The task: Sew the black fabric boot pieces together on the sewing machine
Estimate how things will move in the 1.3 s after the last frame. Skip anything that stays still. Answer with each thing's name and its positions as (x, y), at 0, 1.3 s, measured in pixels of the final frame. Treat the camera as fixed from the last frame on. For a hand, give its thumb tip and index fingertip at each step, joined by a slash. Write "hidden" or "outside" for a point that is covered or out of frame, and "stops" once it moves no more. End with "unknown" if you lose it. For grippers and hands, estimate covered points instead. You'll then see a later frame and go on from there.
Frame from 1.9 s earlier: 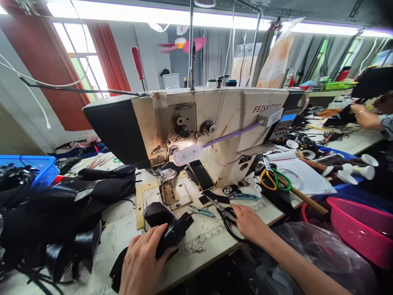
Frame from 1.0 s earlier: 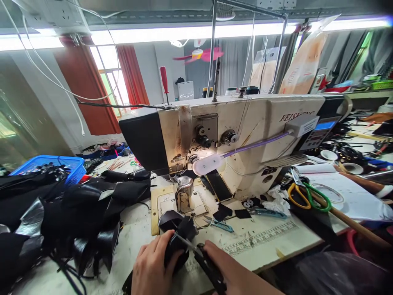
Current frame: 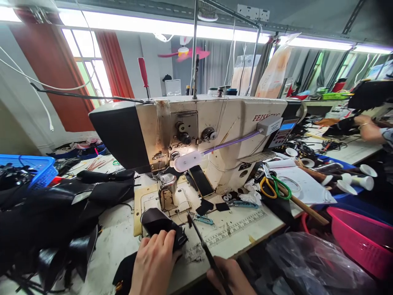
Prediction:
large black scissors: (208, 252) (223, 223)
left hand: (171, 246)/(175, 233) (140, 272)/outside
right hand: (204, 268)/(212, 274) (148, 293)/outside

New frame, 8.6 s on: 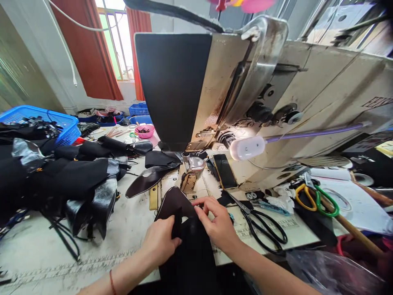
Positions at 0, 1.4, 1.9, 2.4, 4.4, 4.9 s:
black fabric boot piece: (187, 242) (185, 247) (184, 247) (183, 234) (195, 177) (199, 177)
left hand: (177, 240)/(178, 229) (177, 228)/(173, 233) (179, 228)/(173, 235) (178, 214)/(173, 221) (188, 163)/(191, 164) (189, 162)/(187, 161)
right hand: (196, 209)/(205, 221) (185, 230)/(183, 223) (186, 228)/(184, 222) (200, 249)/(185, 209) unknown

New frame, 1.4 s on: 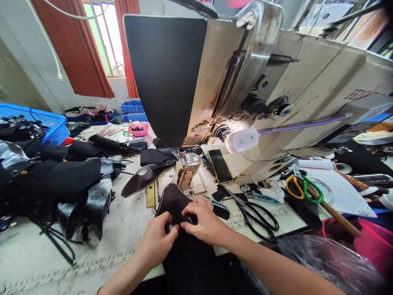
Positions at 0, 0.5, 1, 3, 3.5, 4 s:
black fabric boot piece: (184, 242) (183, 242) (181, 229) (191, 173) (195, 173) (188, 170)
left hand: (175, 225)/(171, 229) (177, 224)/(171, 232) (176, 210)/(171, 217) (185, 160)/(187, 160) (185, 158)/(183, 158) (188, 157)/(185, 162)
right hand: (183, 225)/(181, 219) (184, 224)/(182, 218) (199, 242)/(183, 205) unknown

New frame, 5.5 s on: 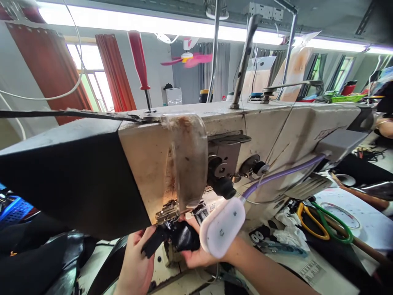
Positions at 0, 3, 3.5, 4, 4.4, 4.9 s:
black fabric boot piece: (178, 238) outside outside outside outside outside
right hand: (182, 255)/(176, 229) outside/(141, 291) unknown

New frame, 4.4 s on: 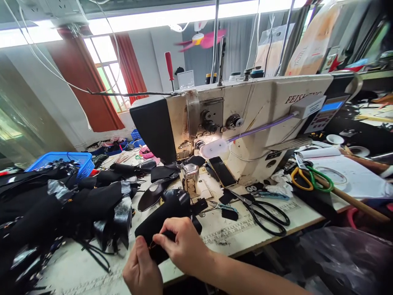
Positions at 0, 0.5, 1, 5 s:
black fabric boot piece: (165, 220) (166, 220) (140, 238) (108, 201)
left hand: (138, 237)/(148, 249) (139, 233)/(145, 251) (109, 243)/(117, 253) (92, 211)/(105, 192)
right hand: (154, 240)/(160, 246) (154, 233)/(162, 243) (166, 224)/(177, 235) unknown

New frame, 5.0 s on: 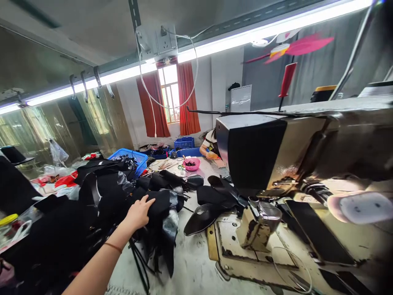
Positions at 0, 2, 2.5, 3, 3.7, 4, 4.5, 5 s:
black fabric boot piece: (157, 206) (157, 193) stops

